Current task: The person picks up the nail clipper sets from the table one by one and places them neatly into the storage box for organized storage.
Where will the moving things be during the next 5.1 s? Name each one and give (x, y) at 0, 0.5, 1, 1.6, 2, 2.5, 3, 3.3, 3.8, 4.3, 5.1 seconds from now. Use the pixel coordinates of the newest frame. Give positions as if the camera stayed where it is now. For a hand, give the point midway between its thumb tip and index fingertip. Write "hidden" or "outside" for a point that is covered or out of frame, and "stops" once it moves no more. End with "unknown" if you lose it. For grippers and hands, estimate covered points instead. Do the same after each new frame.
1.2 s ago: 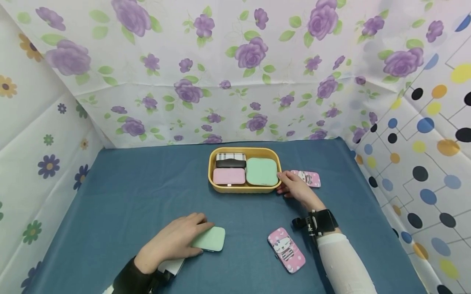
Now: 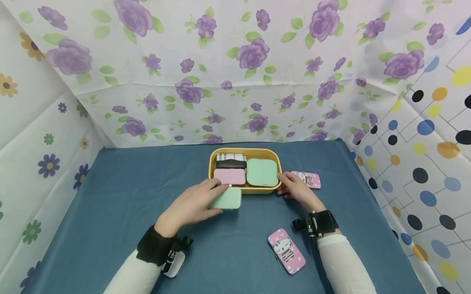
small mint green nail clipper case: (224, 198) (232, 177) (232, 165) (232, 161) stops
left hand: (223, 197) (230, 178) (231, 166) (231, 162) (231, 161) (232, 157) stops

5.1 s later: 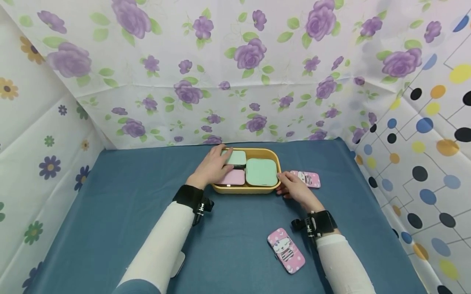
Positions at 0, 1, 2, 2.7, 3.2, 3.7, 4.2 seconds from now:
white nail clipper case: (179, 262) (179, 262) (179, 262) (164, 267) (163, 264) (164, 263) (168, 260)
left hand: (230, 156) (217, 160) (194, 214) (172, 266) (171, 262) (172, 261) (175, 258)

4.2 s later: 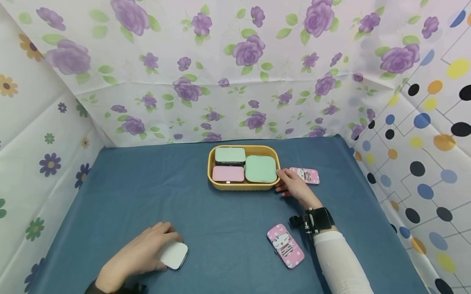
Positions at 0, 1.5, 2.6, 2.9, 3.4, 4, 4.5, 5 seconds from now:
white nail clipper case: (169, 252) (189, 226) (211, 196) (215, 190) (218, 184) (225, 175) (229, 170) (230, 168)
left hand: (175, 254) (195, 227) (214, 197) (219, 191) (222, 184) (228, 175) (231, 169) (233, 168)

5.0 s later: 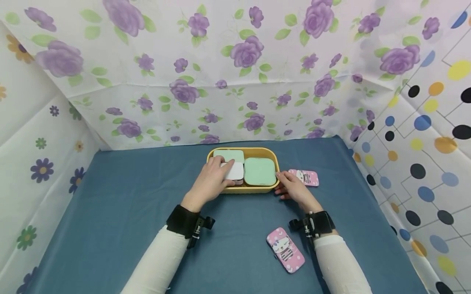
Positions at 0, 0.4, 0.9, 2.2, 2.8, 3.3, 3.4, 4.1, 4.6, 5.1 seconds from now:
left hand: (232, 171) (233, 172) (233, 173) (233, 172) (233, 172) (216, 161) (208, 161) (206, 178) stops

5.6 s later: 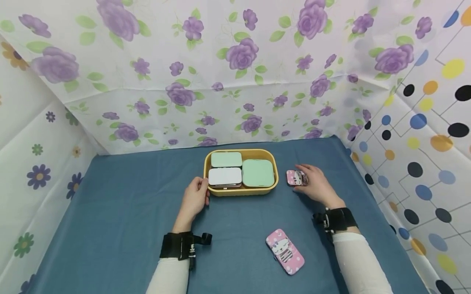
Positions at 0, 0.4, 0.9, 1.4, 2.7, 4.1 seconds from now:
pink cartoon cat nail clipper case: (302, 178) (302, 178) (301, 179) (301, 179) (297, 169) (257, 158)
right hand: (290, 175) (293, 177) (293, 179) (294, 178) (289, 167) (250, 160)

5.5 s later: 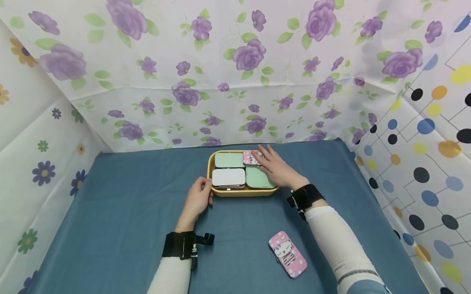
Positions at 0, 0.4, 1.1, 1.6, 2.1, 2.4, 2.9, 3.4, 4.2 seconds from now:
right hand: (253, 160) (253, 160) (262, 162) (275, 171) (281, 207) (276, 235) (271, 241) (271, 246) (272, 246)

